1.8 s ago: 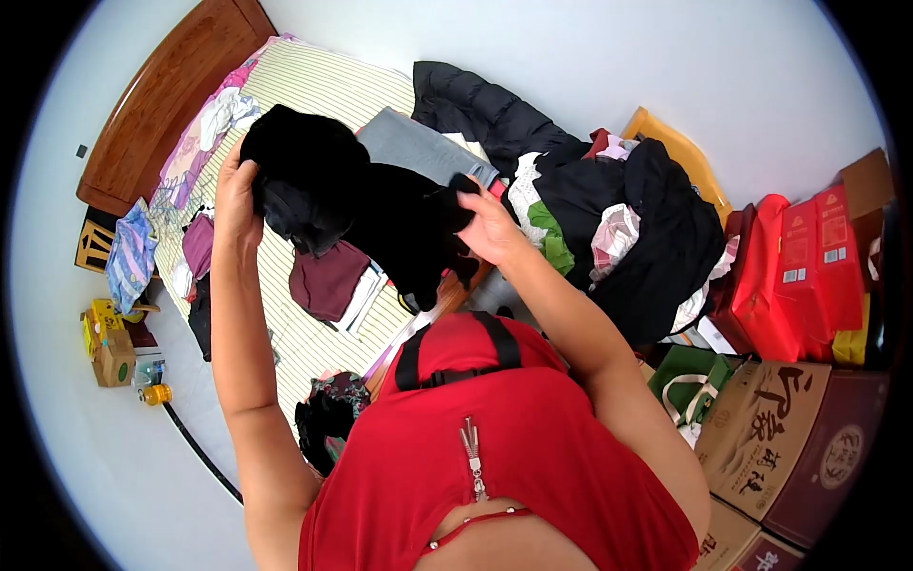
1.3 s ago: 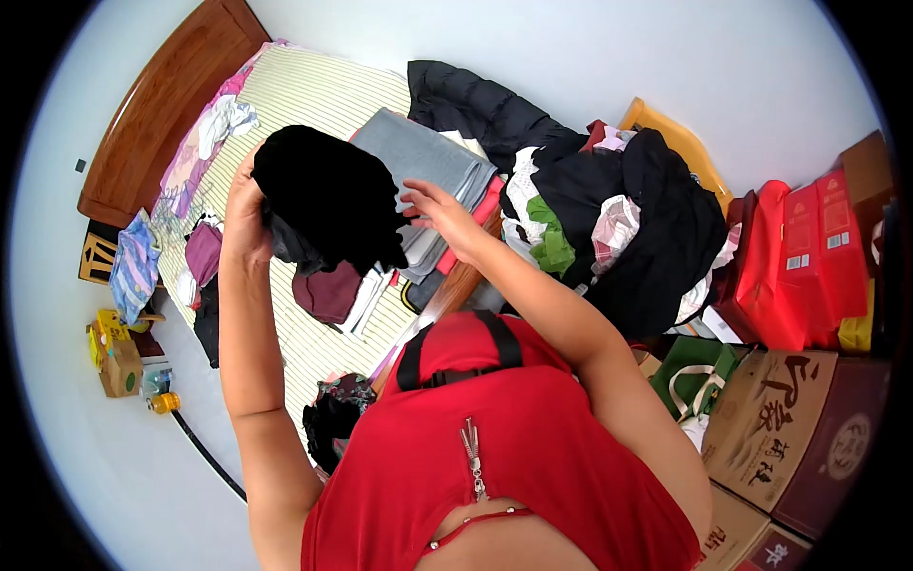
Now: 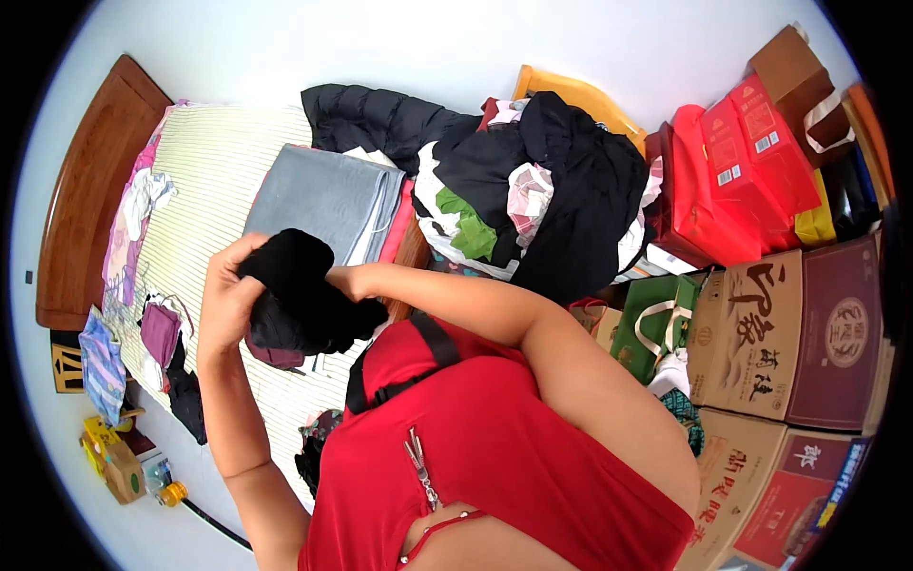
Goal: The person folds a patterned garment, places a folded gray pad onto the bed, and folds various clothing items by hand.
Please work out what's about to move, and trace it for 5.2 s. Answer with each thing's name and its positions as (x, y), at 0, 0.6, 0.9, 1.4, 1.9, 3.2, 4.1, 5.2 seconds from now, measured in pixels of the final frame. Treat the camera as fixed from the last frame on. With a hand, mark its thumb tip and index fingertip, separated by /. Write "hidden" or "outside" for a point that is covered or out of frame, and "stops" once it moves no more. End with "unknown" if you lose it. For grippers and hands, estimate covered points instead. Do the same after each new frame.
black velvet garment: (302, 293) (316, 291) (275, 265) (252, 251) (267, 261) (264, 292) (339, 264) (306, 299)
left hand: (269, 277)/(283, 258) (276, 285)/(289, 263) (206, 255)/(214, 230) (208, 229)/(214, 211) (213, 242)/(222, 220) (170, 348)/(174, 295) (258, 282)/(275, 279) (219, 320)/(235, 310)
right hand: (315, 315)/(298, 309) (319, 272)/(306, 275) (351, 229)/(325, 201) (345, 246)/(334, 236) (333, 237)/(324, 221) (348, 172)/(334, 185) (343, 226)/(330, 234) (342, 247)/(323, 251)

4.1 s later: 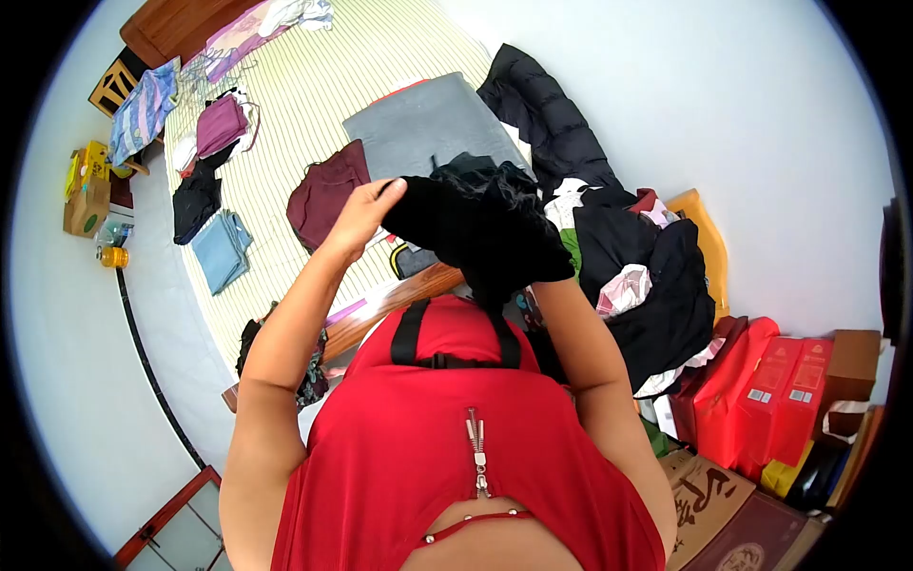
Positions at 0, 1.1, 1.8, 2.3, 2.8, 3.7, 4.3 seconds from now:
black velvet garment: (478, 228) (419, 229) (378, 238) (357, 298) (221, 328) (265, 357) hidden
black shorts: (676, 300) (676, 300) (676, 300) (676, 300) (676, 300) (676, 300) (677, 326)
left hand: (405, 184)/(417, 192) (329, 179)/(352, 184) (284, 240)/(299, 239) (295, 285)/(304, 292) (183, 367)/(191, 367) (322, 331)/(324, 329) (379, 256)/(378, 253)
right hand: (511, 204)/(492, 198) (488, 215)/(470, 204) (420, 227)/(425, 215) (386, 263)/(389, 259) (246, 341)/(253, 336) (398, 243)/(397, 247) (639, 298)/(666, 302)

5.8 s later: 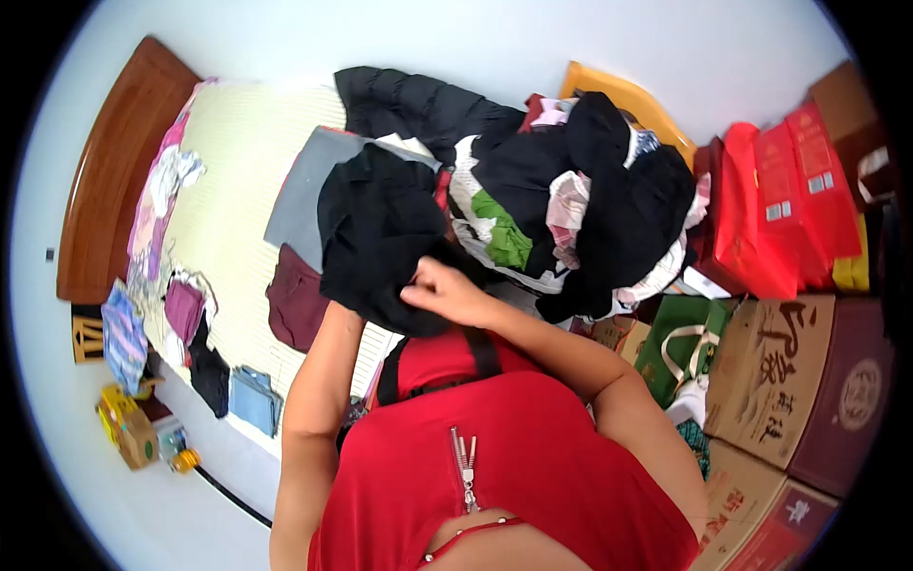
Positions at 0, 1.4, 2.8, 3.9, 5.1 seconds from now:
black shorts: (382, 236) (388, 333) (335, 278) (207, 311) (223, 235)
left hand: (368, 225)/(382, 205) (385, 266)/(362, 227) (229, 222)/(223, 209) (211, 160)/(227, 142) (100, 224)/(105, 210)
right hand: (404, 293)/(411, 286) (353, 348)/(375, 330) (446, 125)/(439, 115) (285, 159)/(279, 133) outside

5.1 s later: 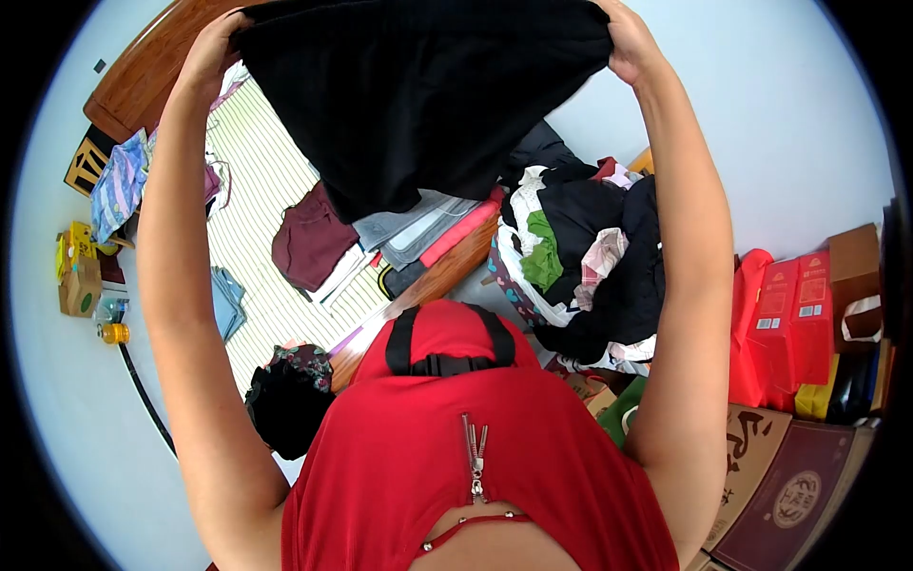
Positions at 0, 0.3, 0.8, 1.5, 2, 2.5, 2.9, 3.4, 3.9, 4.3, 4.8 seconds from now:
black shorts: (421, 93) (413, 106) (432, 134) (410, 142) (405, 116) (450, 108) (469, 102) (482, 113) (459, 124) (505, 137) (372, 275)
left hand: (242, 20)/(254, 13) (235, 18)/(249, 23) (293, 78)/(288, 52) (384, 15)/(385, 30) (302, 50)/(326, 63) (425, 249)/(429, 261) (432, 211)/(443, 212) (355, 146)/(362, 152) (302, 143)/(309, 136) (304, 222)/(325, 235) (273, 233)/(295, 233)
right hand: outside (575, 22)/outside (578, 29)/(576, 35) (398, 23)/(386, 31) (442, 13)/(427, 13) outside outside outside (608, 32)/(595, 27) (694, 36)/(670, 28) (424, 247)/(411, 244)

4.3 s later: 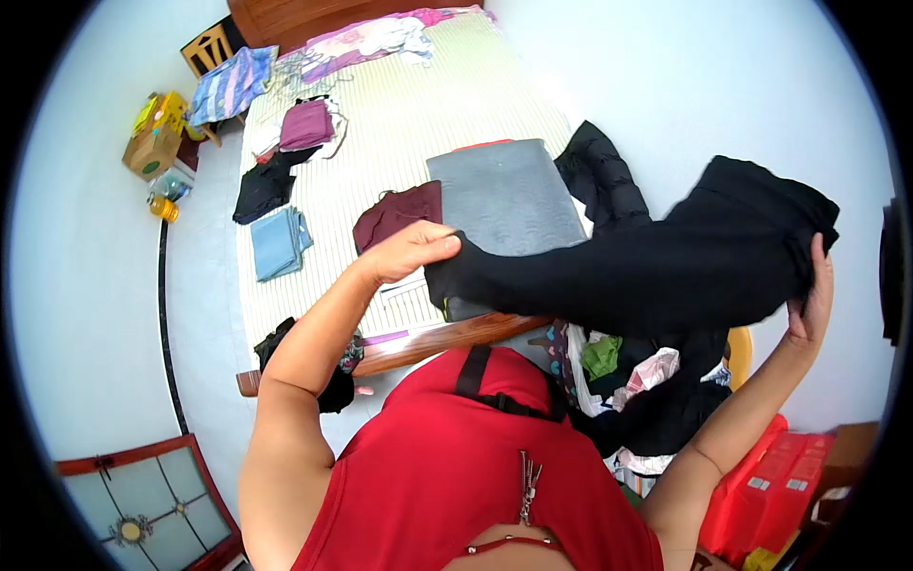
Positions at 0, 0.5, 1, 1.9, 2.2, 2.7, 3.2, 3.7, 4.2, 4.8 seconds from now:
black shorts: (663, 264) (477, 309) (474, 289) (499, 266) (499, 260) (481, 297) (505, 252) (492, 339) (492, 282) (467, 309)
left hand: (456, 241)/(464, 260) (409, 230)/(428, 240) (385, 213)/(405, 220) (394, 200)/(408, 211) (402, 207)/(416, 218) (399, 221)/(407, 233) (399, 220)/(394, 237) (430, 343)/(425, 344) (415, 247)/(413, 251) (416, 349)/(412, 358)
right hand: (818, 236)/(804, 218) (529, 304)/(517, 295) (539, 308)/(518, 300) (601, 271)/(595, 256) (597, 276)/(580, 271) (580, 293)/(565, 297) (596, 275)/(581, 274) (553, 350)/(547, 358) (587, 265)/(576, 264) (529, 343)/(527, 347)

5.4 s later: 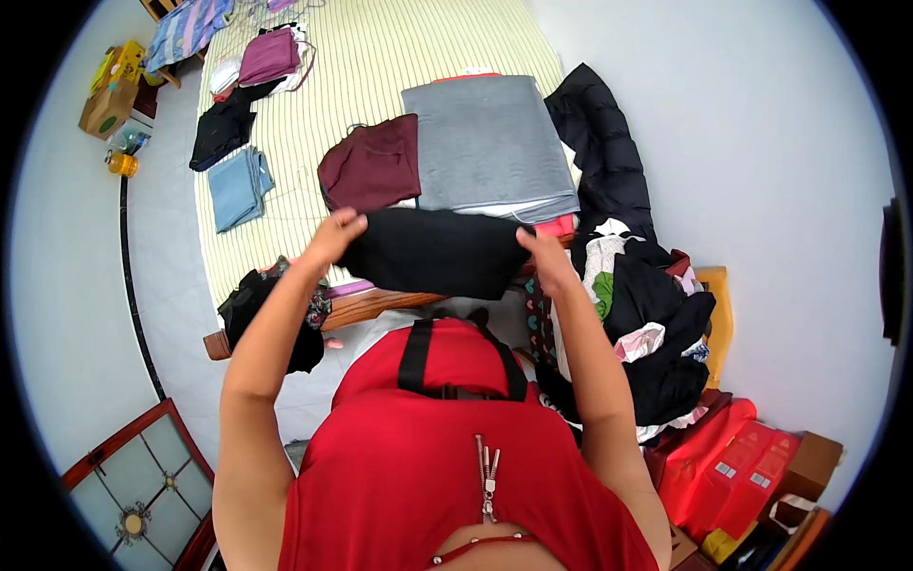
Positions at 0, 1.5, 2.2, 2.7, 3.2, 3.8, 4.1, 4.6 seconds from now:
black shorts: (435, 253) (417, 256) (428, 113) (415, 196) (417, 184) (418, 168) stops
left hand: (366, 219)/(366, 228) (348, 241)/(334, 246) (330, 148)/(327, 151) (361, 245)/(358, 241) (358, 213)/(352, 215) (367, 263)/(362, 270) (349, 309)/(350, 309) (390, 239)/(390, 238)
right hand: (519, 230)/(510, 230) (483, 231)/(481, 230) (503, 145)/(509, 155) (471, 243)/(472, 245) (474, 214)/(475, 218) (451, 265)/(450, 266) (497, 311)/(496, 313) (608, 322)/(618, 317)

